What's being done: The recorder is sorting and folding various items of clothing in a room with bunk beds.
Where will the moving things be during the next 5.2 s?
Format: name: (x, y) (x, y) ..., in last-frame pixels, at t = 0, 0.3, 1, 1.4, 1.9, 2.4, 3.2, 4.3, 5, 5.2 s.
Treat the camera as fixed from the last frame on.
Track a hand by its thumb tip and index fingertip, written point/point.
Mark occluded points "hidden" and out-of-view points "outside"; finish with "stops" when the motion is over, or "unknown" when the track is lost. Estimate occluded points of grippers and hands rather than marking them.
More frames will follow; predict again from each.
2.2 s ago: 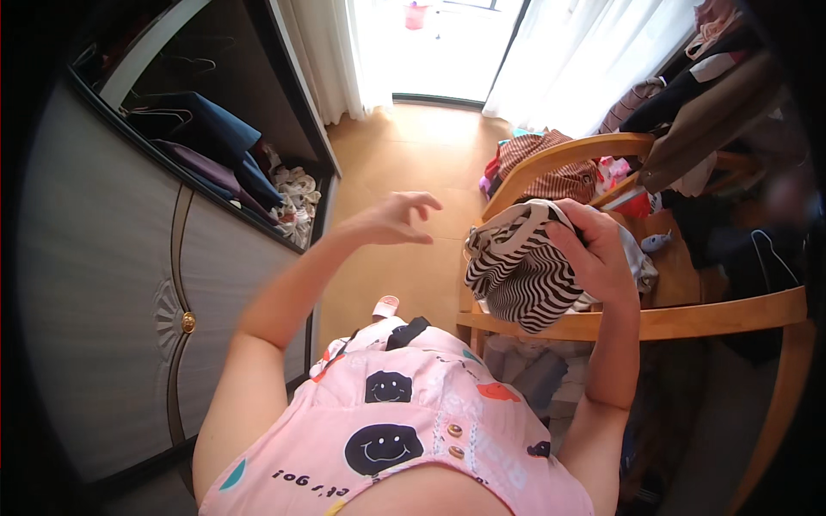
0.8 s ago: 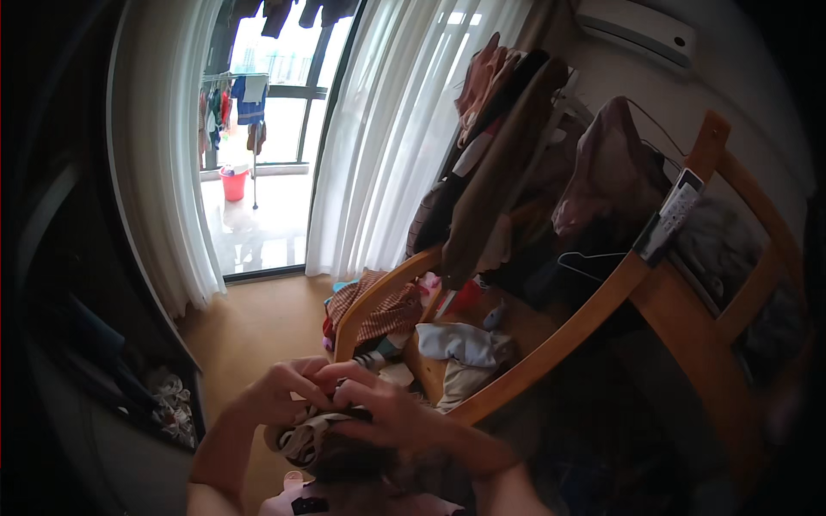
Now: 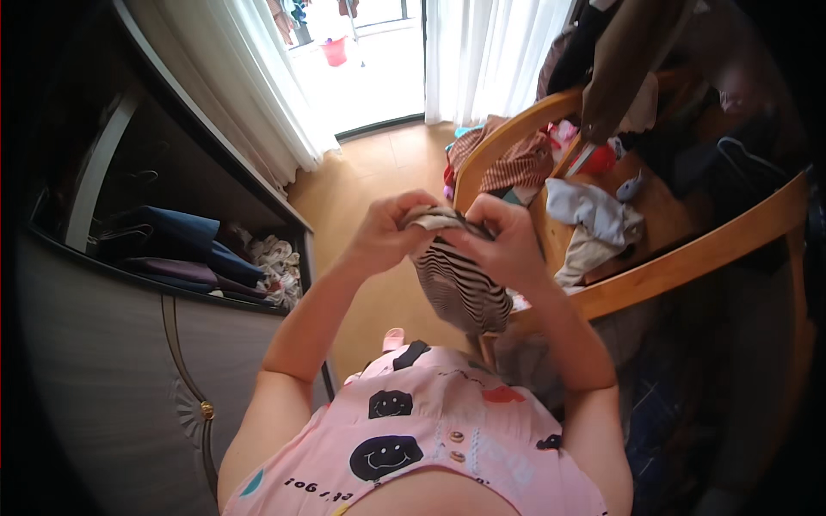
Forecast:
black and white striped shirt: (458, 277) (455, 259) (416, 228) (428, 388) (463, 350) (428, 288) (337, 307) (78, 193) (60, 200) hidden
left hand: (435, 234)/(446, 212) (427, 211)/(441, 201) (296, 169)/(299, 147) (274, 507)/outside (431, 275)/(433, 265) (415, 296)/(438, 297) (288, 263)/(336, 248) (83, 260)/(92, 213) (183, 218)/(186, 214) (225, 208)/(229, 202)
right hand: (448, 241)/(470, 238) (459, 264)/(463, 246) (500, 247)/(512, 238) (568, 418)/(562, 419) (461, 346)/(444, 332) (434, 302)/(433, 270) (491, 322)/(487, 306) (75, 136)/(77, 146) (131, 120)/(131, 124) (230, 44)/(230, 46)

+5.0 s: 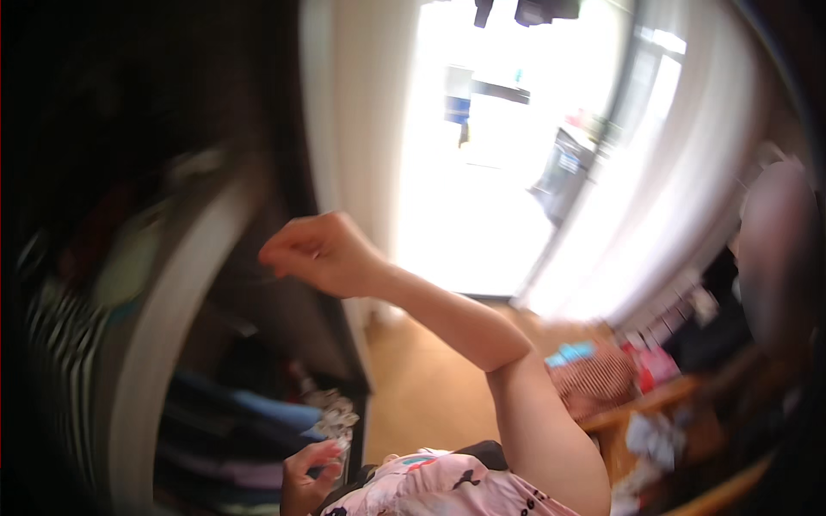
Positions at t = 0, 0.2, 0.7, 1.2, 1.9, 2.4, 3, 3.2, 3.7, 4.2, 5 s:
lilac sports bra: hidden hidden hidden hidden hidden hidden hidden (776, 417) (685, 423) (642, 416) (612, 398)
left hand: (346, 466)/(337, 446) (381, 435)/(383, 423) (580, 437)/(588, 423) (633, 431)/(637, 419) (604, 419)/(604, 408) (625, 426)/(630, 416) (640, 430)/(643, 425) (648, 429)/(652, 423) (655, 440)/(659, 434) (620, 394)/(613, 396) (578, 366)/(574, 360)
right hand: (275, 257)/(268, 257) (526, 247)/(515, 245) unknown

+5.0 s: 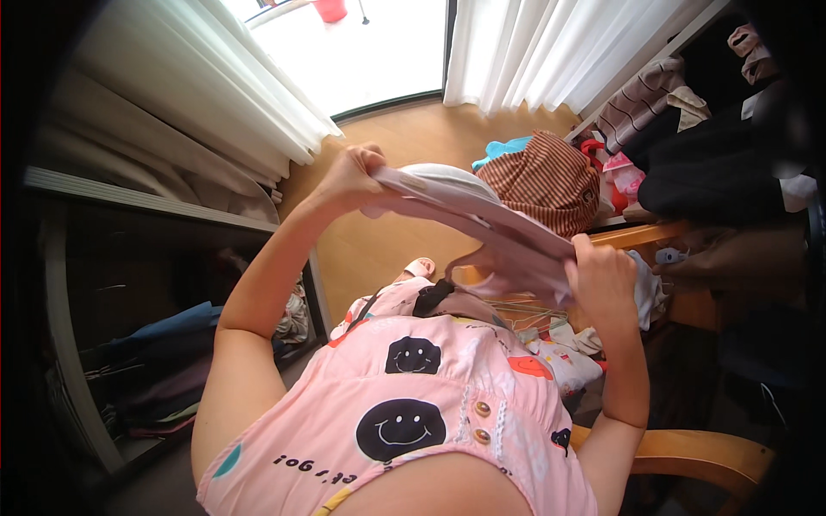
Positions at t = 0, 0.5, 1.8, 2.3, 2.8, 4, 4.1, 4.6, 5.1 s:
lilac sports bra: (478, 232) (429, 220) (236, 219) (328, 205) (290, 168) (331, 228) (318, 239) (320, 252) (302, 208)
left hand: (390, 189)/(385, 180) (329, 200)/(333, 208) (223, 220)/(213, 213) (287, 277)/(284, 264) (252, 251)/(241, 234) (297, 248)/(299, 260) (302, 238)/(310, 249) (314, 263)/(325, 265) (238, 260)/(249, 222)
right hand: (571, 262)/(579, 237) (573, 200)/(578, 199) (370, 299)/(386, 297) (409, 180)/(399, 160) (470, 136)/(460, 119) (341, 213)/(342, 209) (323, 251)/(319, 243) (316, 285)/(297, 272) (300, 173)/(296, 168)

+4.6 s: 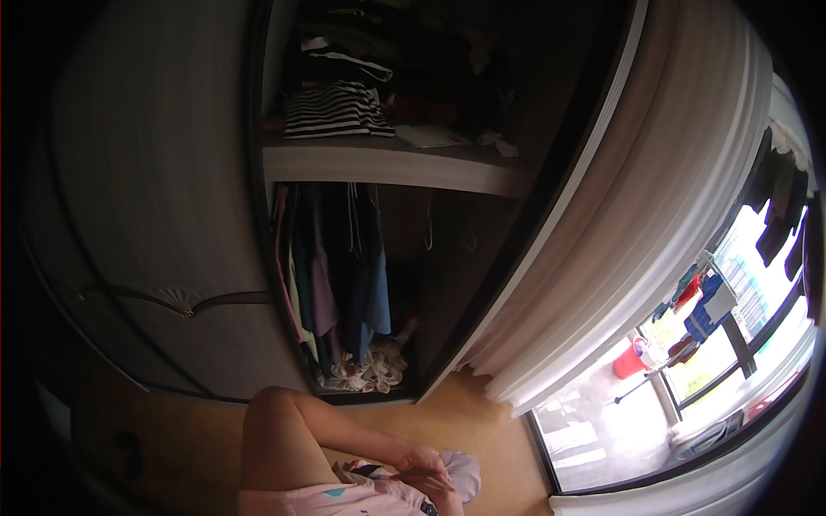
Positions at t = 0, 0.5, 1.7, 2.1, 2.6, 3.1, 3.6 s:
lilac sports bra: (456, 475) (497, 464) (351, 88) (332, 77) (340, 104) (339, 103) (332, 77)
left hand: (456, 481)/(452, 488) (482, 448)/(502, 443) (326, 77)/(326, 85) (335, 68)/(330, 77) (349, 137)/(349, 113) (329, 117)/(338, 103) (309, 82)/(313, 74)
right hand: (434, 480)/(447, 466) (529, 467)/(527, 453) (497, 477)/(484, 470) (500, 493)/(490, 487) (488, 497)/(481, 493) stops

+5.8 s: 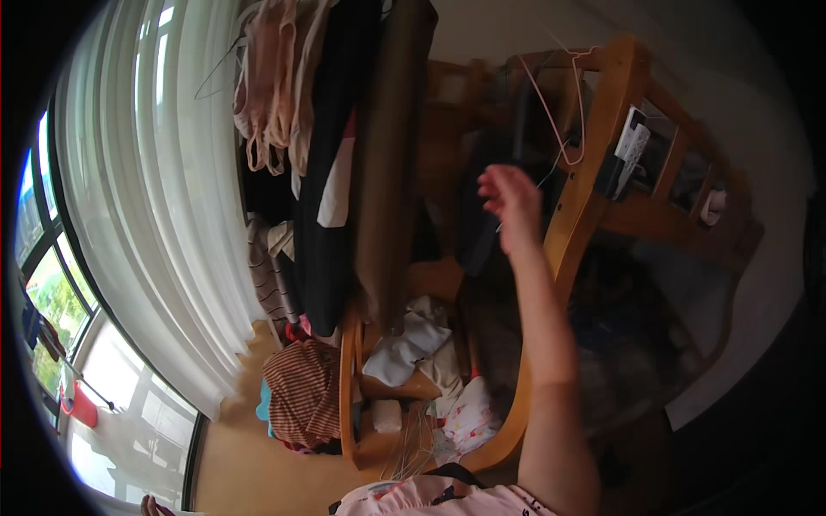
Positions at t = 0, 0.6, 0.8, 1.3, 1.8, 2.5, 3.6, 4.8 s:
pink wire hanger: (561, 103) (584, 40) (577, 30) (570, 61) (387, 371) (392, 367) (623, 378) (427, 441)
light blue wire hanger: (545, 178) (545, 178) (545, 178) (545, 178) (545, 178) (546, 199) (629, 369) (431, 445)
left hand: (152, 504)/(147, 497) (193, 468)/(195, 462) (210, 461)/(211, 456) (244, 380)/(257, 375) (355, 382)/(366, 356) (353, 360)/(363, 349) (469, 392)/(480, 380) (359, 397)/(363, 391)
right hand: (493, 179)/(486, 179) (573, 78)/(588, 69) (572, 62)/(567, 56) (486, 106)/(459, 92) (451, 409)/(429, 397) (520, 167)/(511, 161) (636, 417)/(636, 406) (432, 453)/(429, 453)

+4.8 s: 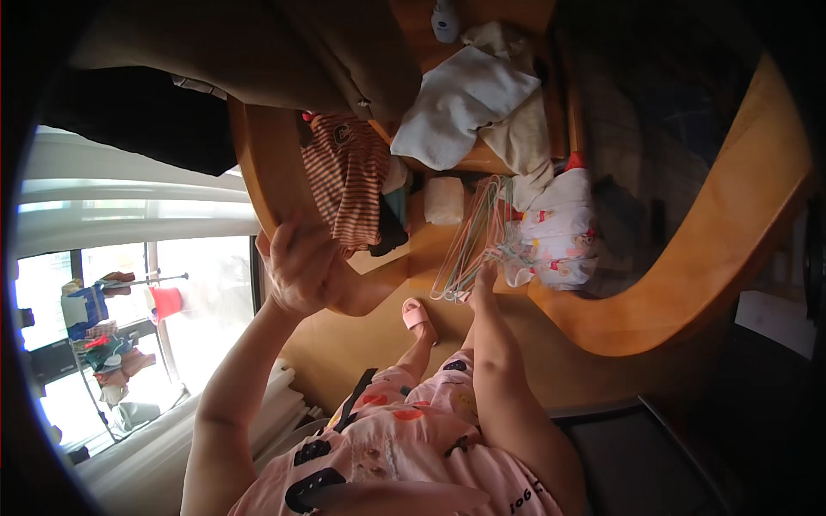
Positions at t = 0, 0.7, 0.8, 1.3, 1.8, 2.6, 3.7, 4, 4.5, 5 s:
pink wire hanger: (484, 239) (442, 295) hidden hidden hidden hidden hidden hidden hidden hidden
light blue wire hanger: (488, 245) (438, 301) hidden hidden hidden hidden hidden hidden hidden hidden
dark blue garment: hidden hidden hidden hidden hidden hidden (514, 324) (552, 343) (450, 303) (307, 403)
pale pinkish-white wire hanger: hidden hidden hidden hidden hidden hidden (516, 485) (473, 474) (534, 320) (451, 248)
left hand: (328, 256)/(331, 246) (353, 263)/(345, 257) (354, 262)/(347, 255) (361, 249)/(354, 246) (358, 251)/(352, 246) (361, 253)/(356, 250) (397, 454)/(366, 423) (412, 449)/(401, 437) (349, 388)/(332, 397) (296, 427)/(290, 434)
right hand: (488, 257)/(486, 255) (527, 105)/(520, 94) outside unknown

